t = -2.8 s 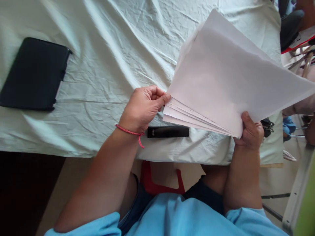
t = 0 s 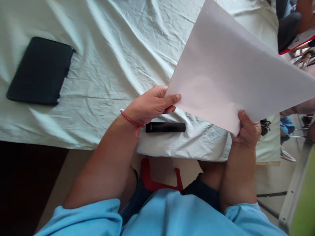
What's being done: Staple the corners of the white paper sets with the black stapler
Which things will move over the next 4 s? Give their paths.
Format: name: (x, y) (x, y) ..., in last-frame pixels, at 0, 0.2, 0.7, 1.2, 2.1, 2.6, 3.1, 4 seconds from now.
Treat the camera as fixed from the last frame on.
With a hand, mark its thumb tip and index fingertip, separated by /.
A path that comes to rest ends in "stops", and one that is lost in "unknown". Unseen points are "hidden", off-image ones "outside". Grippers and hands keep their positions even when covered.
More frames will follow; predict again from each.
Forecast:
stack of white paper: (231, 72) (229, 79) (230, 101) (228, 108) (227, 110) (234, 97) (231, 87) (232, 85)
left hand: (186, 95)/(174, 105) (181, 89)/(172, 104) (176, 114)/(176, 111) (179, 113)/(175, 112) (179, 126)/(180, 127) (181, 125)/(178, 126) (178, 100)/(177, 98) (184, 99)/(173, 105)
right hand: (239, 110)/(246, 107) (237, 111)/(243, 107) (236, 120)/(241, 118) (237, 125)/(240, 122) (237, 125)/(240, 124) (240, 118)/(245, 115) (237, 115)/(243, 112) (239, 112)/(245, 109)

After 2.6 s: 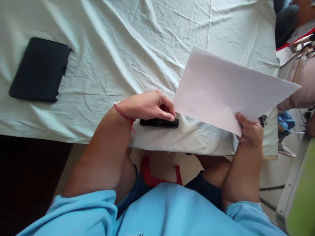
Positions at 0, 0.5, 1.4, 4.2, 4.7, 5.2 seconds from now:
stack of white paper: (229, 92) (224, 81) (224, 79) (223, 71) (220, 81) (223, 78)
left hand: (175, 119)/(173, 121) (173, 95)/(172, 94) (177, 94)/(167, 100) (182, 70)/(175, 85) (178, 75)/(165, 87) (178, 79)/(174, 85)
right hand: (235, 113)/(241, 110) (231, 109)/(238, 107) (234, 107)/(240, 103) (229, 109)/(242, 108) (231, 111)/(242, 108) (225, 111)/(238, 106)

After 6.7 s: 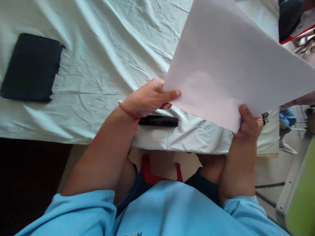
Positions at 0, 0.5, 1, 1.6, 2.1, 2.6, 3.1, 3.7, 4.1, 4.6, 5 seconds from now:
stack of white paper: (231, 68) (223, 90) (224, 97) (224, 101) (223, 100) (227, 77) (218, 84) (228, 76) (226, 77) (226, 75) (225, 74)
left hand: (186, 97)/(170, 101) (170, 106)/(168, 107) (167, 111)/(167, 107) (174, 123)/(178, 120) (173, 122)/(172, 122) (172, 86)/(166, 88) (175, 90)/(161, 98) (178, 100)/(163, 103) (176, 85)/(163, 94) (173, 83)/(163, 93) (172, 80)/(162, 92)
right hand: (240, 105)/(247, 103) (227, 114)/(234, 109) (230, 118)/(235, 113) (231, 119)/(237, 116) (230, 118)/(236, 113) (233, 109)/(242, 103) (235, 102)/(238, 100) (238, 101)/(243, 99) stops

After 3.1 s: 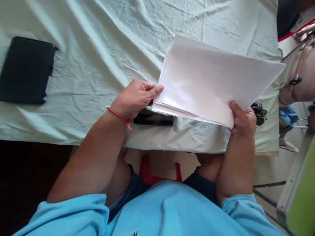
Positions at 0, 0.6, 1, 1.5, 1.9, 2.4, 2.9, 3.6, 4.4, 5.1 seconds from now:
stack of white paper: (213, 82) (222, 74) (220, 75) (220, 73) (218, 72) (218, 70) (219, 64) (214, 81) (205, 82) (220, 86)
left hand: (169, 89)/(154, 98) (171, 100)/(156, 103) (169, 84)/(156, 93) (167, 83)/(157, 92) (165, 79)/(155, 92) (165, 76)/(157, 89) (168, 74)/(157, 89) (166, 79)/(151, 70) (154, 68)/(147, 74) (173, 84)/(162, 85)
right hand: (231, 100)/(234, 98) (234, 99)/(240, 96) (234, 100)/(238, 98) (234, 99)/(240, 97) (234, 99)/(239, 97) (233, 99)/(237, 98) (237, 98)/(239, 98) (226, 105)/(241, 97) (223, 108)/(234, 105) (219, 105)/(231, 101)

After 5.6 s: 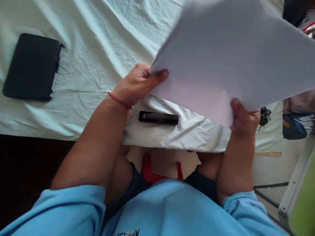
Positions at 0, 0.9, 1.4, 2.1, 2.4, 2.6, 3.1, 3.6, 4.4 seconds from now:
stack of white paper: (226, 59) (224, 59) (228, 57) (200, 102) (206, 82) (218, 65) (216, 68) (215, 71) (227, 83)
right hand: (231, 100)/(240, 96) (237, 98)/(244, 96) (236, 102)/(246, 99) unknown

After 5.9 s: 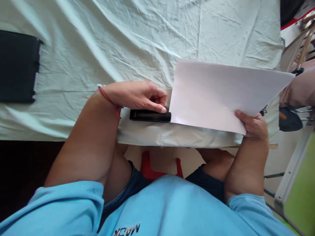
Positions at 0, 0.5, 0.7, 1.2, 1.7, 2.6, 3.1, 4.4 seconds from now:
stack of white paper: (222, 94) (220, 94) (221, 93) (224, 80) (223, 73) (224, 71) (220, 73) (221, 62)
left hand: (166, 116)/(155, 111) (167, 118)/(151, 111) (165, 118)/(152, 110) (170, 106)/(157, 106) (170, 97)/(167, 98) (177, 96)/(160, 100) (171, 62)/(159, 84) (171, 74)/(159, 77)
right hand: (233, 111)/(241, 108) (232, 111)/(238, 106) (232, 110)/(237, 107) (232, 102)/(240, 100) (234, 103)/(241, 99) (237, 98)/(242, 96) (236, 97)/(240, 96) (235, 96)/(240, 94)

